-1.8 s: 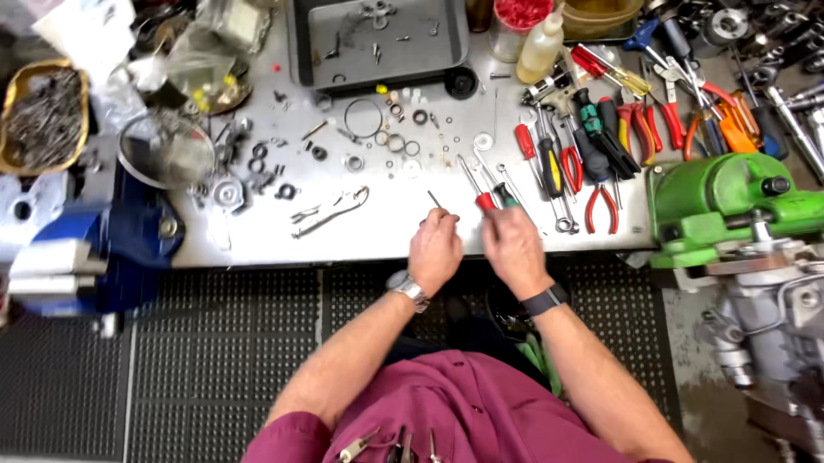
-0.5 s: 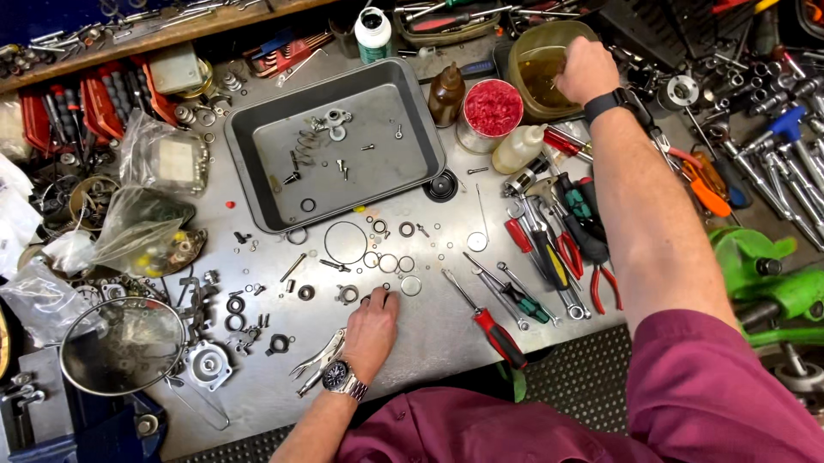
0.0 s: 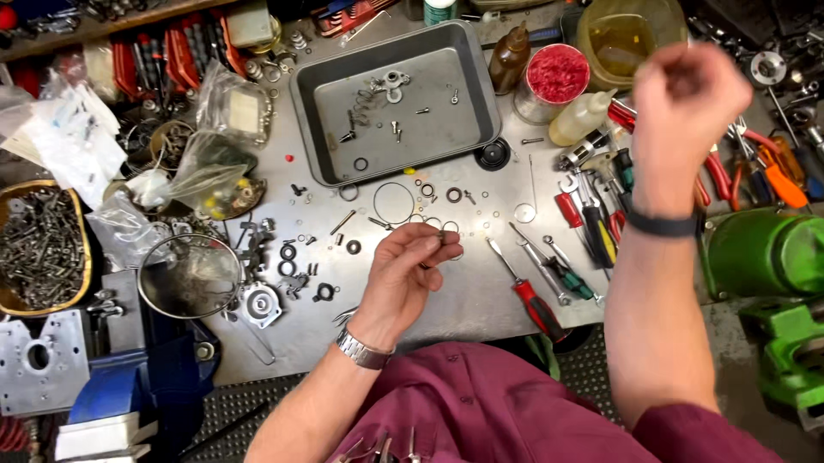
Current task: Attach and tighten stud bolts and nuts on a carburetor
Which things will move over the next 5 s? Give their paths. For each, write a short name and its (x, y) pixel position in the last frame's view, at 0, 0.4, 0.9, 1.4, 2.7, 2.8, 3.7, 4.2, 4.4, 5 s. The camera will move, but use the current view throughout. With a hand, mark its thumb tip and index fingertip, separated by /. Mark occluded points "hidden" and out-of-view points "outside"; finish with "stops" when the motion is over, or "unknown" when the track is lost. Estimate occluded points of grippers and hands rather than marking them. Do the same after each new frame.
threaded steel stud bolt: hidden (527, 339) outside outside outside outside outside outside outside outside
small steel hex nut: (442, 237) (456, 297) outside outside outside outside outside outside outside outside
left hand: (438, 243)/(437, 236) (450, 305)/(463, 291) outside outside outside outside outside outside outside outside
right hand: (654, 65)/(646, 60) (548, 353)/(562, 352) outside outside outside outside outside outside outside outside

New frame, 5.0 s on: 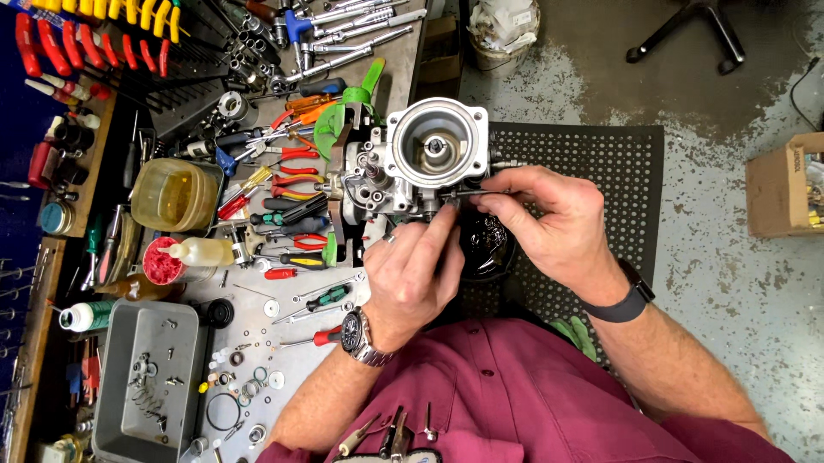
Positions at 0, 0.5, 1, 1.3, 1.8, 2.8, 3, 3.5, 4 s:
threaded steel stud bolt: (474, 193) (484, 193) (494, 193) (473, 196) (469, 196) (469, 197) (477, 196) (464, 195) (459, 198)
left hand: (454, 231)/(455, 206) (456, 205)/(473, 187) (452, 207)/(473, 188) (461, 256)/(455, 233) (426, 251)/(435, 227) (442, 214)/(445, 198) (435, 215)/(442, 198) (431, 217)/(446, 196) (423, 226)/(447, 202)
right hand: (491, 196)/(488, 183) (497, 189)/(486, 200) (493, 193)/(490, 191) (492, 185)/(493, 211) (491, 179)/(489, 215) (480, 184)/(479, 212) (472, 189)/(474, 201) (473, 179)/(480, 214) (478, 177)/(481, 221)

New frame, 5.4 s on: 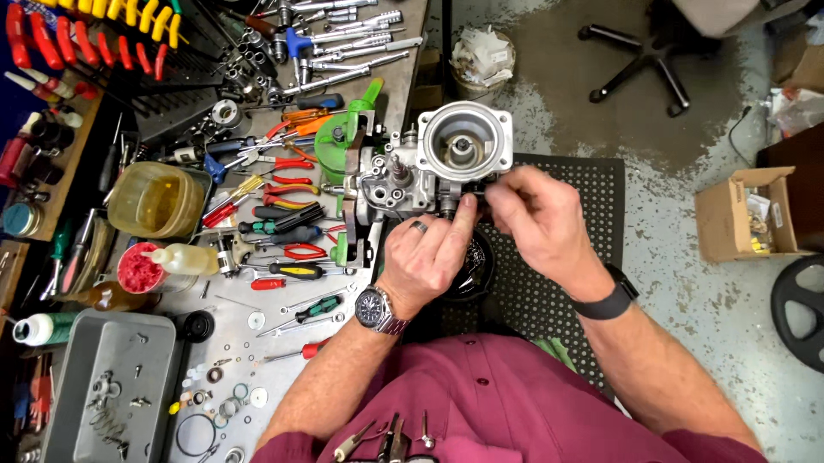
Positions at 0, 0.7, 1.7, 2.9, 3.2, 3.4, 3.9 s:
left hand: (457, 217)/(472, 197) (458, 217)/(469, 197) (465, 211)/(474, 192) (464, 211)/(474, 191) (464, 210)/(473, 187) (462, 213)/(472, 190) (461, 291)/(454, 282)
right hand: (490, 185)/(491, 208) (490, 179)/(488, 217) (493, 176)/(486, 214) (486, 176)/(488, 221) (487, 169)/(488, 219) (490, 186)/(483, 208) (486, 182)/(492, 226)

